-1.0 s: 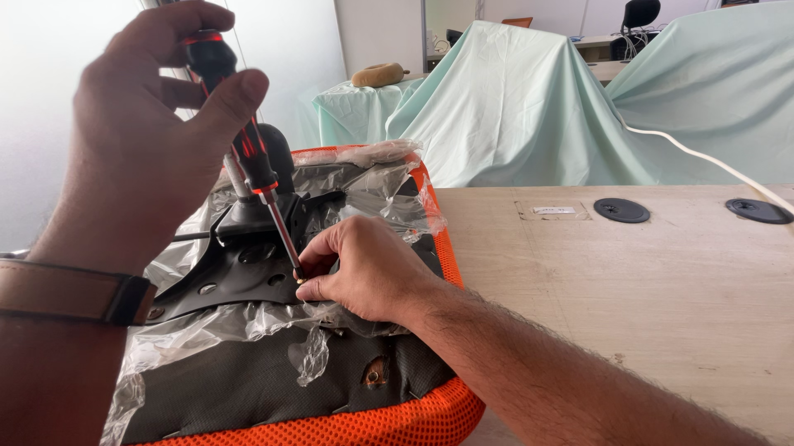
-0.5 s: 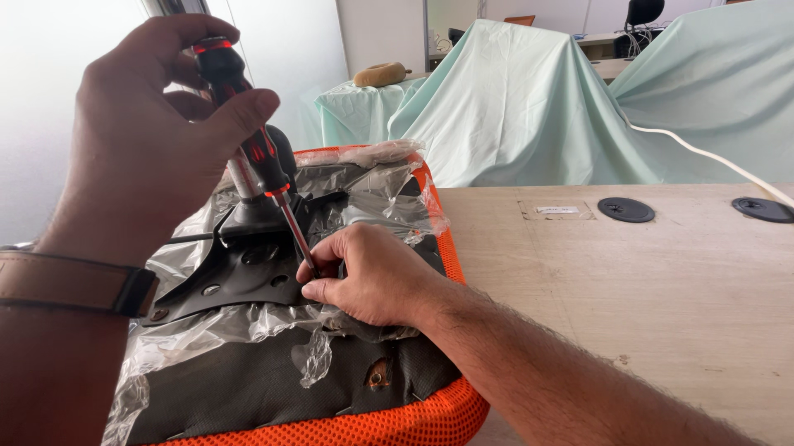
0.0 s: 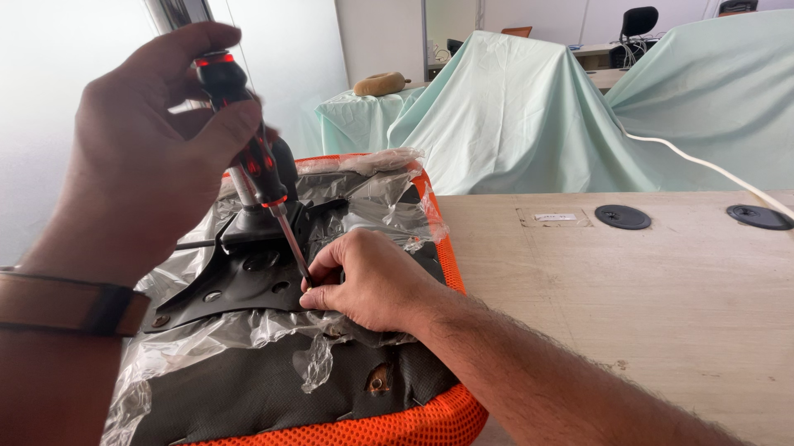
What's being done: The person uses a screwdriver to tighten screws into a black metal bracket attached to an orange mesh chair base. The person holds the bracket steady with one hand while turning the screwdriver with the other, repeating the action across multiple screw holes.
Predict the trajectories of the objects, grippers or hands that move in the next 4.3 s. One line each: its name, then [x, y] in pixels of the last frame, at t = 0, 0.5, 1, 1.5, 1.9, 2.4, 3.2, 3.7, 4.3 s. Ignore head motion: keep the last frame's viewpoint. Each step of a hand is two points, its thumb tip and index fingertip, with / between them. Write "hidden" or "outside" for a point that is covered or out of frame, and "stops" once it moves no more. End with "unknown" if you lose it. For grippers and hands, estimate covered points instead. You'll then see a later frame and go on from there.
black and red screwdriver: [257, 165] [246, 172] [259, 170] [271, 168] [258, 167] [277, 171] [275, 170] [279, 177] [258, 179]
left hand: [249, 110]/[227, 44] [232, 107]/[200, 37] [250, 108]/[211, 28] [266, 102]/[249, 43] [255, 106]/[220, 37] [260, 115]/[227, 15] [270, 118]/[228, 50] [305, 113]/[242, 58] [264, 104]/[230, 58]

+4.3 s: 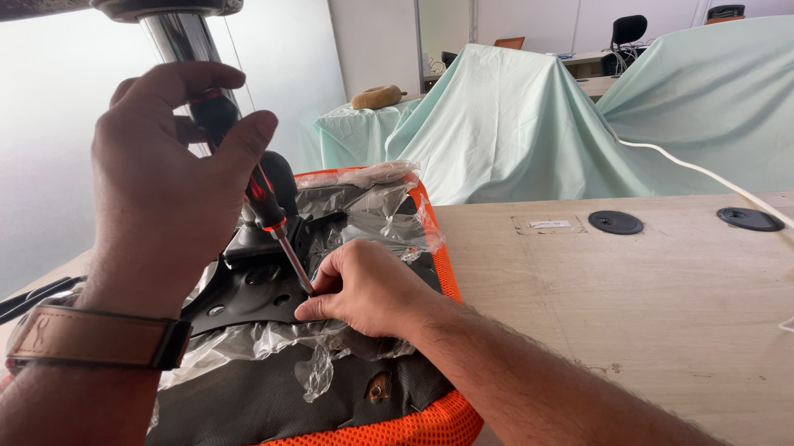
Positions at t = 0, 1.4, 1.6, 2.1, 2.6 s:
black and red screwdriver: [259, 195] [276, 193] [278, 195] stops
left hand: [264, 125]/[232, 84] [272, 131]/[247, 68] [262, 135]/[244, 65] [290, 143]/[252, 74] [279, 140]/[246, 77]
right hand: [300, 319]/[320, 304] [298, 316]/[305, 310] [305, 323]/[335, 308] [305, 324]/[317, 301] [306, 317]/[304, 309]

